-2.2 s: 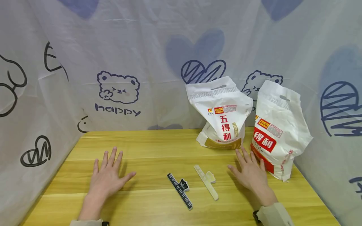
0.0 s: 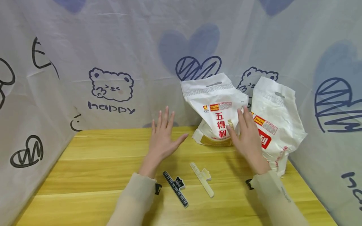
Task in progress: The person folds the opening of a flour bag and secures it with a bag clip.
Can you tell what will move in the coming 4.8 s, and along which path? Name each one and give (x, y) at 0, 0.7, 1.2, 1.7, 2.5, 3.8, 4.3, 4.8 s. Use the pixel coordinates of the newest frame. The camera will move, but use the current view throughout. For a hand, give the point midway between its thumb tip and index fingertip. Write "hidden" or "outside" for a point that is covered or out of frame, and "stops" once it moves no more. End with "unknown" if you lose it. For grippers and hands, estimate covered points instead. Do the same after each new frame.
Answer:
white flour bag with gold base: (217, 113) (217, 113) (217, 111) (215, 111) (207, 112) (165, 116) (144, 117) (123, 120)
left hand: (179, 121) (199, 114) (205, 114) (203, 116) (195, 117) (154, 121) (133, 124) (112, 126)
right hand: (230, 118) (227, 110) (226, 111) (225, 113) (217, 116) (179, 118) (159, 119) (142, 122)

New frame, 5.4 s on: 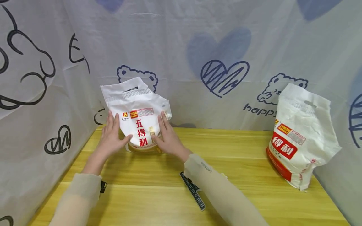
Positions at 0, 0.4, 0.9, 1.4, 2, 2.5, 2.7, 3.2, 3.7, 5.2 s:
left hand: (126, 124) (127, 123) (130, 120) (137, 108) (146, 93) (152, 89) (153, 90) (152, 93) (146, 97) (135, 109)
right hand: (156, 124) (157, 125) (161, 123) (170, 111) (171, 102) (166, 100) (165, 101) (165, 104) (164, 106) (160, 116)

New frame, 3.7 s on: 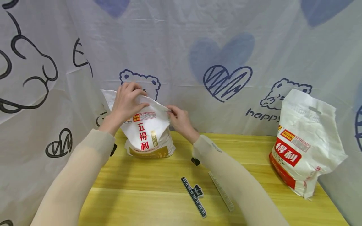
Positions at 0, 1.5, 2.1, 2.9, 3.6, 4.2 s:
left hand: (148, 101) (137, 113) (142, 107) stops
right hand: (166, 110) (161, 120) (161, 115) (162, 114) stops

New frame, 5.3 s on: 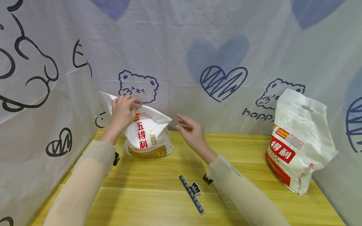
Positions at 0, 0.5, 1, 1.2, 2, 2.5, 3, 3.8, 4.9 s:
black piano-key bag clip: (192, 193) (192, 193) (192, 193) (192, 193) (192, 193) (192, 194) (193, 193) (193, 185) (195, 166)
right hand: (176, 121) (183, 137) (189, 156) (189, 164) (191, 181) (192, 183) (193, 183) (194, 176) (198, 161)

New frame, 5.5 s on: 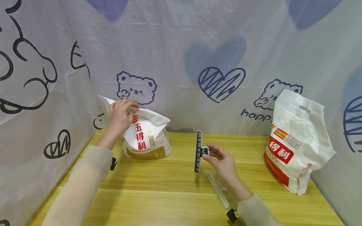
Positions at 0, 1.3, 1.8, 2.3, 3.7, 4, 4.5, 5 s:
black piano-key bag clip: (200, 151) (186, 131) (180, 123) (174, 115) (157, 108) (156, 109) (153, 112) (151, 114)
right hand: (203, 149) (190, 129) (184, 122) (179, 114) (162, 106) (160, 108) (157, 110) (154, 112)

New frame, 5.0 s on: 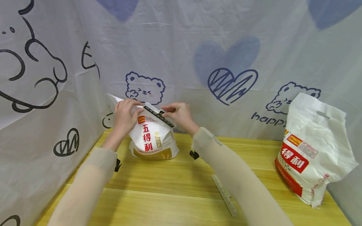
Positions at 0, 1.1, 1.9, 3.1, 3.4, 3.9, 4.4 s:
left hand: (143, 107) (142, 104) (143, 102) (175, 119) (190, 122) (213, 128) (232, 136)
right hand: (162, 113) (160, 111) (167, 113) (203, 133) (215, 134) (246, 135) (279, 143)

